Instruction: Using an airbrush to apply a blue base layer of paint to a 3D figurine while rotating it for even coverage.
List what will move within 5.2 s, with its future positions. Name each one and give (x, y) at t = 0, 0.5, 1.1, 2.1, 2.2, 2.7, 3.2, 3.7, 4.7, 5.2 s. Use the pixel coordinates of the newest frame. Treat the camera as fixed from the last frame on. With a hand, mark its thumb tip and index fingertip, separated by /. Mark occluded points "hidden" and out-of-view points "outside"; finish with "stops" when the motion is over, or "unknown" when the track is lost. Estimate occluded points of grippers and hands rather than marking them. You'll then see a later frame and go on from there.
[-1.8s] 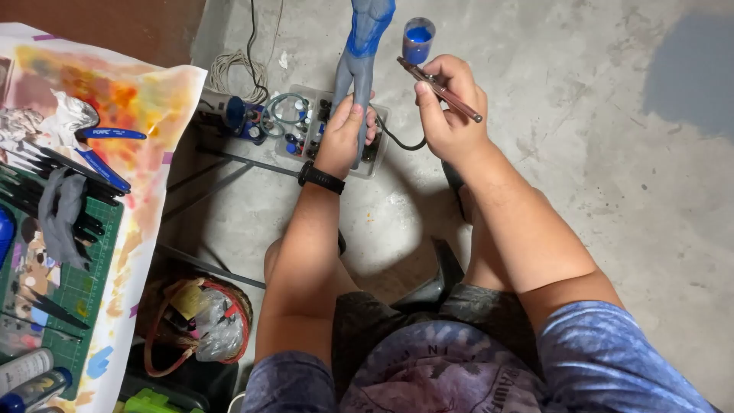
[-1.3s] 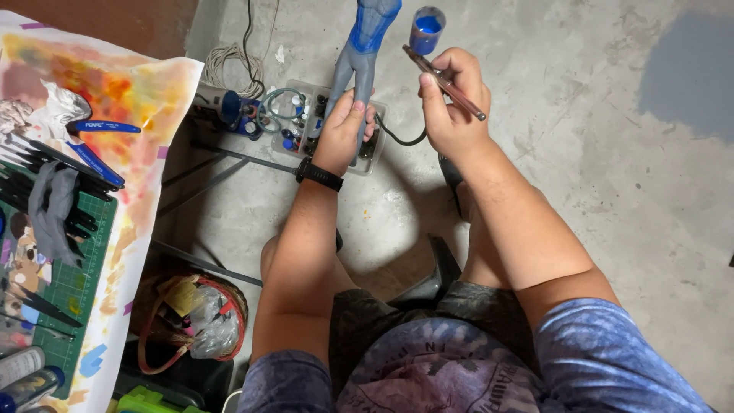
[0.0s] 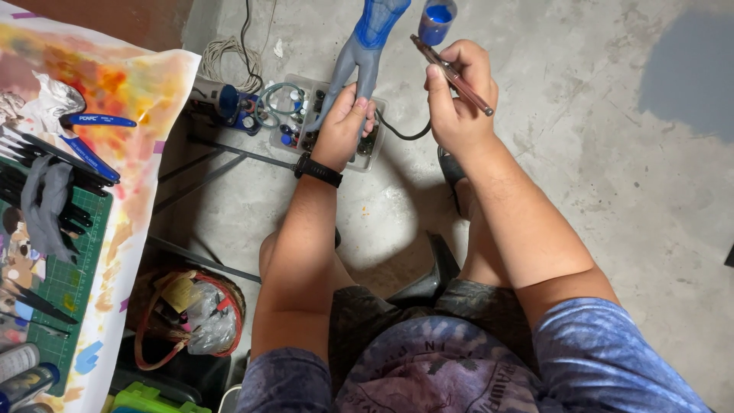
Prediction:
airbrush with blue paint cup: (445, 69) (457, 62) (452, 67) (429, 82) (428, 81) (449, 69) (454, 64) (444, 70) stops
right hand: (435, 68)/(445, 61) (447, 62)/(459, 55) (440, 65)/(452, 58) (418, 83)/(427, 76) (418, 81)/(427, 75) (437, 68)/(448, 64) (446, 63)/(456, 56) (433, 71)/(443, 50) (433, 72)/(443, 65) (432, 71)/(440, 66)

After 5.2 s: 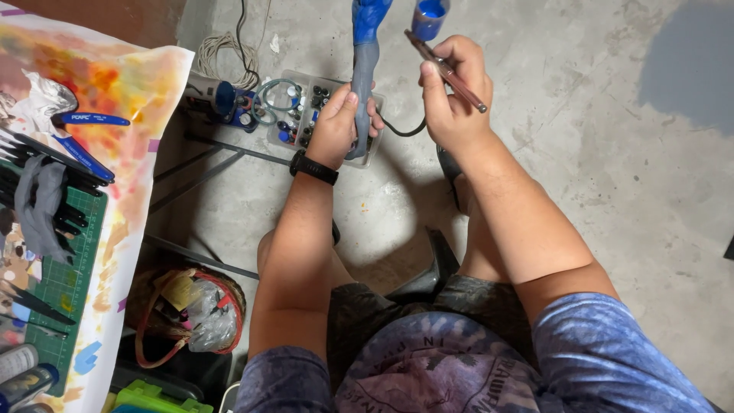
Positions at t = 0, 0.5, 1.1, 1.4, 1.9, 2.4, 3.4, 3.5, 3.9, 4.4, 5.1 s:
blue and gray figurine: (365, 52) (370, 52) (372, 53) (370, 53) (360, 51) (352, 50) (341, 45) (340, 44) (352, 48) (350, 46) (343, 46)
airbrush with blue paint cup: (439, 64) (435, 66) (440, 66) (434, 68) (445, 63) (427, 75) (420, 83) (418, 86) (421, 84) (468, 58) (475, 57)
left hand: (356, 92)/(374, 88) (356, 92)/(376, 89) (356, 92)/(377, 88) (354, 92)/(375, 88) (356, 93)/(363, 91) (355, 91)/(357, 85) (346, 89)/(333, 76) (344, 89)/(332, 75) (349, 89)/(336, 73) (341, 86)/(328, 73) (333, 84)/(322, 74)
right hand: (429, 65)/(437, 59) (424, 68)/(434, 58) (429, 67)/(437, 59) (423, 69)/(431, 61) (433, 63)/(441, 44) (418, 77)/(427, 68) (411, 85)/(416, 65) (406, 88)/(412, 69) (410, 84)/(420, 77) (456, 56)/(469, 35) (464, 55)/(478, 45)

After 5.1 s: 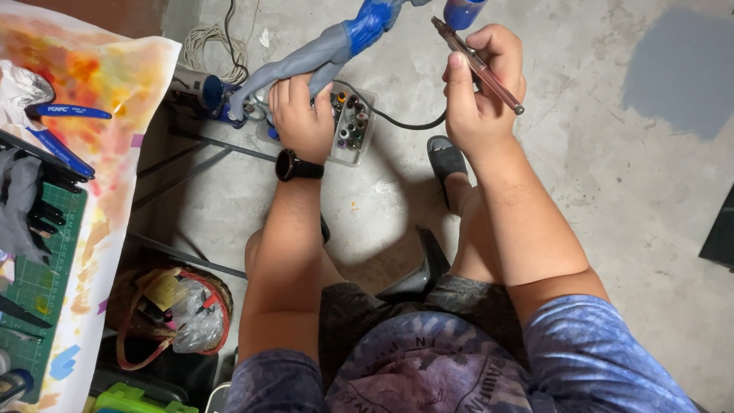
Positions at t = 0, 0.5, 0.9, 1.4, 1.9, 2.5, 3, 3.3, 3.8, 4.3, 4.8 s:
right hand: (460, 56)/(473, 46) (448, 64)/(464, 55) (454, 56)/(469, 48) (451, 59)/(465, 51) (452, 56)/(466, 50) (463, 50)/(476, 41) (466, 53)/(481, 32) (461, 50)/(473, 31) (455, 52)/(469, 45) (457, 50)/(470, 44) (443, 60)/(456, 53)

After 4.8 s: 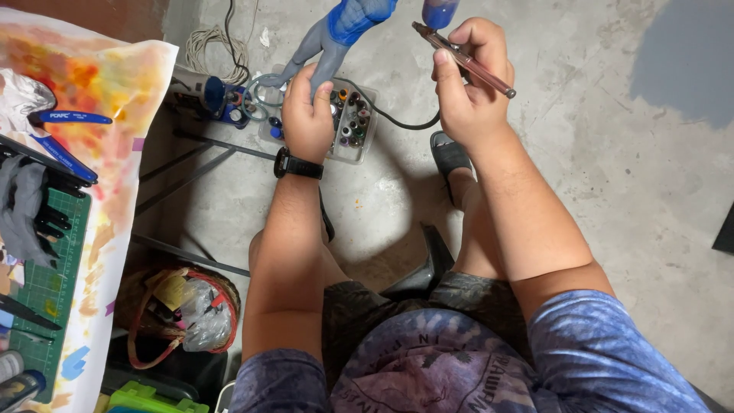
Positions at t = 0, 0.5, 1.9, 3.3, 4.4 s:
blue and gray figurine: (331, 38) (335, 44) (362, 61) stops
airbrush with blue paint cup: (456, 54) (464, 49) (455, 59) (454, 60) (443, 65)
left hand: (323, 85)/(320, 66) (326, 82)/(323, 75) (337, 91)/(343, 85) (342, 90)/(344, 83) (344, 93)/(347, 86)
right hand: (442, 51)/(456, 44) (453, 47)/(465, 26) (441, 57)/(452, 49) (440, 59)/(450, 40) (429, 65)/(443, 54)

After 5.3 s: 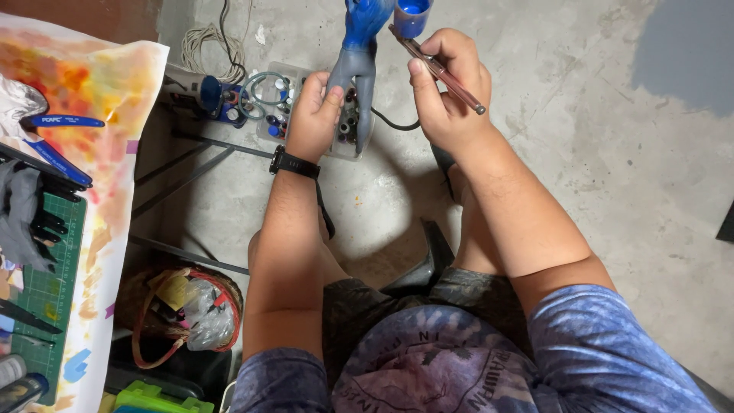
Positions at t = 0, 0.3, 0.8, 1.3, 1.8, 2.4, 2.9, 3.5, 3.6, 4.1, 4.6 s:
airbrush with blue paint cup: (429, 62) (425, 63) (445, 52) (444, 53) (443, 52) (439, 54) (432, 58) (448, 48) (442, 52) (439, 51) (435, 51)
right hand: (417, 63)/(429, 53) (414, 63)/(425, 53) (433, 50)/(444, 28) (430, 51)/(442, 46) (429, 50)/(440, 46) (425, 54)/(436, 44) (419, 58)/(429, 53) (433, 47)/(447, 39) (428, 51)/(440, 45) (427, 51)/(439, 26) (423, 53)/(433, 43)

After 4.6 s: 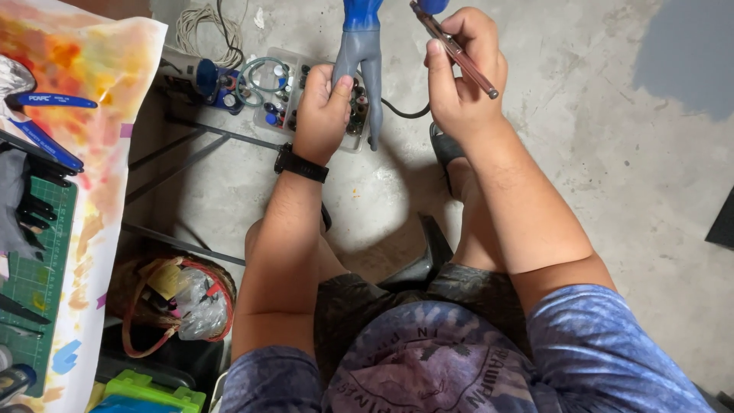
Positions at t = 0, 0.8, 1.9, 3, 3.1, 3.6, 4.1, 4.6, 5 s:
airbrush with blue paint cup: (448, 42) (438, 49) (434, 52) (429, 53) (430, 52) (427, 56) (426, 58) (428, 57) (442, 52)
right hand: (437, 45)/(447, 35) (427, 49)/(436, 39) (423, 49)/(433, 38) (417, 53)/(427, 45) (420, 52)/(429, 44) (417, 58)/(426, 45) (414, 59)/(425, 47) (416, 58)/(428, 45) (427, 51)/(440, 41)

